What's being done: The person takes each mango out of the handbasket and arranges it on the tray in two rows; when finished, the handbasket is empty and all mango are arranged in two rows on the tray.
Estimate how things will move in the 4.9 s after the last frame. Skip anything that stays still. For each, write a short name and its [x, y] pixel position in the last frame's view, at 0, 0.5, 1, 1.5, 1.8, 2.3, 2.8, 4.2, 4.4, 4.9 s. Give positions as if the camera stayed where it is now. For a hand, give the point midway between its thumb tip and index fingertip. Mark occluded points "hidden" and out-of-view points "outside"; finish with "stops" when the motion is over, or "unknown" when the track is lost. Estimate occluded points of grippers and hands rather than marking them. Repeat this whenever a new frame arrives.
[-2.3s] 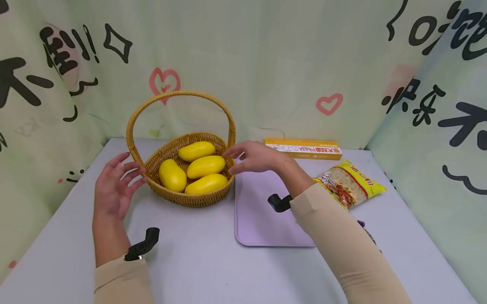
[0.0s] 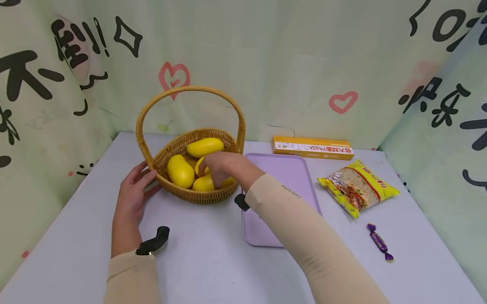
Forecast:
yellow mango: [211, 182] [214, 174] [223, 164] [237, 159] [249, 159] [267, 161] [272, 166] [261, 170] stops
right hand: [217, 180] [217, 172] [226, 161] [238, 156] [251, 154] [269, 156] [272, 158] [262, 162] stops

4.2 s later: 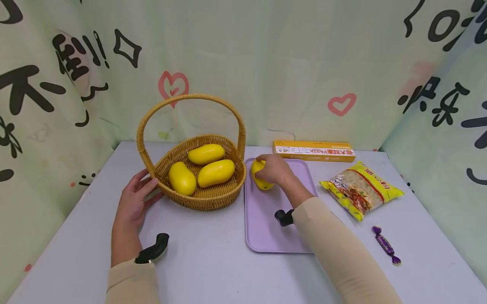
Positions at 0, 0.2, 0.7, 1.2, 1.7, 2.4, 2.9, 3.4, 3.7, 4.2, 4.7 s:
yellow mango: [216, 173] [216, 173] [216, 173] [216, 173] [216, 173] [216, 173] [216, 173] [211, 173] [210, 174] [211, 170] [210, 161]
right hand: [263, 166] [263, 166] [262, 165] [258, 156] [249, 160] [225, 166] [216, 166] [217, 170] [216, 173] [215, 167] [214, 158]

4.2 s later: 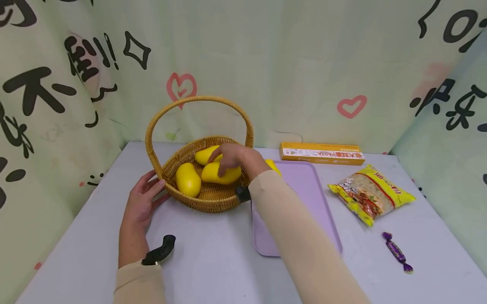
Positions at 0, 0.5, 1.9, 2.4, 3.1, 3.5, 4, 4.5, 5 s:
yellow mango: [221, 173] [220, 164] [263, 167] [277, 168] [295, 172] [303, 172] [305, 175] [302, 179] [303, 179]
right hand: [222, 169] [221, 160] [265, 161] [279, 162] [297, 164] [305, 163] [309, 166] stops

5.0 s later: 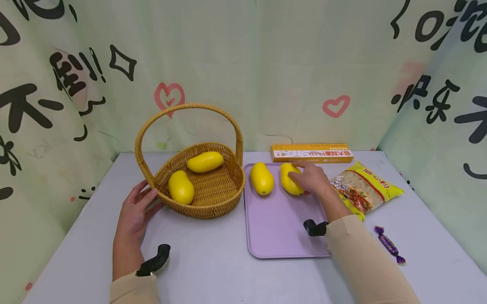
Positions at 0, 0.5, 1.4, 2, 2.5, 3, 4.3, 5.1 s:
right hand: [297, 169] [298, 168] [286, 153] [254, 160] [226, 161] [216, 157] [210, 156] [213, 167]

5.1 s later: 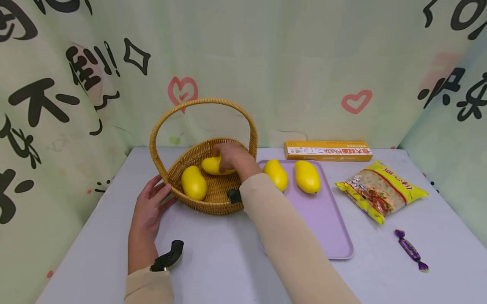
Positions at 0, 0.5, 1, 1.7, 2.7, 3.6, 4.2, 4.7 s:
yellow mango: [218, 165] [219, 163] [213, 158] [218, 159] [262, 176] [281, 199] [282, 216] [281, 223]
right hand: [225, 164] [222, 161] [218, 156] [224, 156] [263, 171] [282, 189] [282, 208] [282, 214]

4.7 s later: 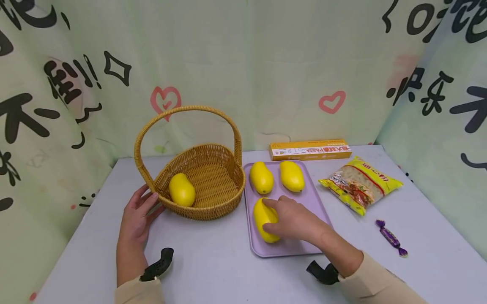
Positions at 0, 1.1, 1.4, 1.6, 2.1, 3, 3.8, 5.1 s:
right hand: [269, 213] [265, 213] [263, 205] [258, 196] [232, 180] [200, 167] [186, 167] [183, 188]

